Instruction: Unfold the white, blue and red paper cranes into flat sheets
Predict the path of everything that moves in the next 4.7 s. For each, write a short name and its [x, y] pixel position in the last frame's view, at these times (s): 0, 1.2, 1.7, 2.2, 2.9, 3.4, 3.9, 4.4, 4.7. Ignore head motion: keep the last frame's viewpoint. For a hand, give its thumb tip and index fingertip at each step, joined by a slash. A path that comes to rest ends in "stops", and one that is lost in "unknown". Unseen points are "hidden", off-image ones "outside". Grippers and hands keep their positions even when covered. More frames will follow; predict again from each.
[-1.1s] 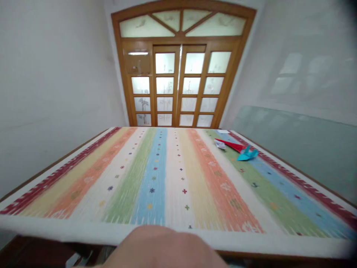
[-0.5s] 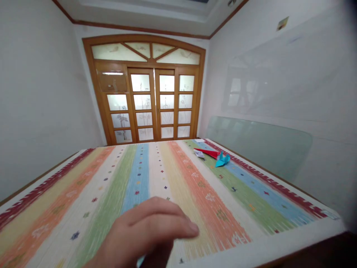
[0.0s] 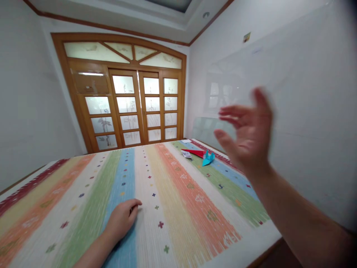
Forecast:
white origami paper: [186, 155] [186, 155] [184, 154] [181, 155] [141, 198] [144, 202] [144, 204] [145, 203] [146, 201]
left hand: [137, 205]/[142, 205] [139, 208]/[144, 211] [138, 208]/[144, 210] [137, 207]/[143, 208] [131, 201]/[134, 196] [134, 202]/[136, 202] [135, 203]/[135, 207] stops
right hand: [214, 135]/[225, 110] [190, 162]/[189, 153] [187, 159]/[189, 157] [184, 159]/[185, 158] [152, 202]/[147, 199] [156, 204]/[150, 202] [158, 201]/[154, 202] [158, 202]/[154, 203] [160, 199]/[155, 200]

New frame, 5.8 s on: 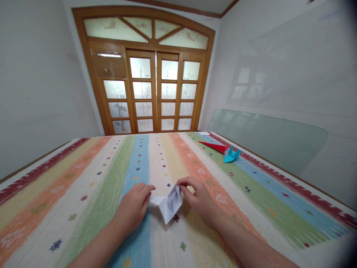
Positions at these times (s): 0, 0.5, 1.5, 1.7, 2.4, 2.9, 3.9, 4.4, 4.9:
white origami paper: [168, 204] [171, 207] [178, 202] [176, 207] [163, 223] [158, 210] [163, 197] [158, 195] [165, 194]
left hand: [148, 194]/[155, 190] [153, 215]/[163, 214] [162, 217]/[166, 213] [166, 214]/[166, 220] [165, 203]/[165, 204] unknown
right hand: [182, 186]/[177, 187] [180, 188]/[176, 189] [185, 180]/[182, 180] [182, 185]/[180, 185] [178, 199]/[173, 201] [180, 188]/[175, 186] [174, 197]/[169, 188] [178, 203]/[168, 189] [175, 191]/[171, 184]

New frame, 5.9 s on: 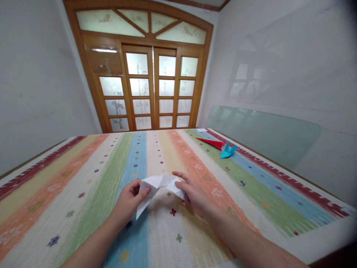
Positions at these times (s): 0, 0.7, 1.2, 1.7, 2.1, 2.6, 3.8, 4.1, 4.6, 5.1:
white origami paper: [160, 185] [166, 191] [157, 214] [159, 226] [152, 212] [157, 208] [160, 205] [160, 200] [161, 204] [157, 204]
left hand: [150, 188]/[148, 191] [148, 202]/[156, 189] [157, 203]/[164, 189] [166, 213]/[169, 191] [158, 197]/[161, 188] [159, 194]/[159, 186] [152, 187]/[157, 185] [152, 189]/[156, 184] [154, 196]/[156, 181] [153, 193]/[154, 185]
right hand: [175, 183]/[173, 174] [176, 182]/[174, 171] [170, 194]/[165, 184] [169, 197]/[164, 185] [170, 195]/[166, 183] [165, 203]/[162, 199] [166, 202]/[165, 203] [169, 192]/[168, 196] [167, 196]/[166, 199] [166, 202]/[166, 205]

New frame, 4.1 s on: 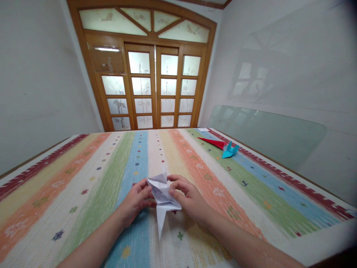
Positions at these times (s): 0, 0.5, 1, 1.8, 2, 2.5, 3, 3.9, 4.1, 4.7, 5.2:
white origami paper: [162, 198] [163, 202] [159, 202] [158, 209] [159, 209] [158, 201] [158, 197] [156, 191] [156, 189] [156, 187] [158, 179]
left hand: [154, 187]/[158, 182] [156, 194]/[158, 180] [154, 191]/[156, 183] [148, 204]/[158, 182] [147, 206]/[157, 184] [148, 198]/[154, 178] [151, 185]/[152, 183] [146, 179]/[144, 180] [144, 178]/[142, 177] [140, 176]/[138, 175] [136, 175]/[133, 174]
right hand: [170, 191]/[170, 195] [169, 194]/[168, 197] [168, 200]/[168, 202] [168, 202]/[167, 205] [169, 201]/[168, 203] [170, 196]/[170, 200] [169, 199]/[168, 201] [171, 194]/[170, 197] [173, 190]/[171, 193] [176, 184]/[175, 188] [184, 173]/[183, 179]

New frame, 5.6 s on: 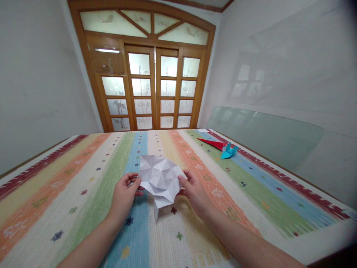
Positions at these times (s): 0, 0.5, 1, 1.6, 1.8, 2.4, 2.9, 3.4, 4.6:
white origami paper: [161, 181] [163, 183] [166, 182] [164, 185] [165, 183] [170, 176] [170, 180] [166, 194] [161, 200]
left hand: [142, 177]/[138, 174] [144, 178]/[138, 173] [151, 193]/[160, 192] [154, 198]/[157, 201] [155, 198]/[159, 199] [144, 187]/[147, 187] [133, 178]/[136, 177] [140, 191]/[149, 189] [142, 184]/[137, 172]
right hand: [180, 176]/[179, 176] [173, 184]/[169, 179] [177, 179]/[172, 177] [175, 181]/[171, 181] [176, 179]/[171, 177] [182, 174]/[177, 171] [188, 170]/[185, 167] [183, 178]/[186, 160] [178, 184]/[178, 173]

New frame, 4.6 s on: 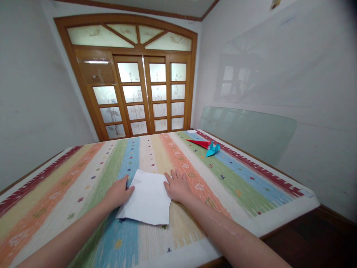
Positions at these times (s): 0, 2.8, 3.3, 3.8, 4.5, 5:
white origami paper: [148, 197] [42, 191] stops
left hand: [133, 186]/[129, 176] [127, 199]/[134, 177] unknown

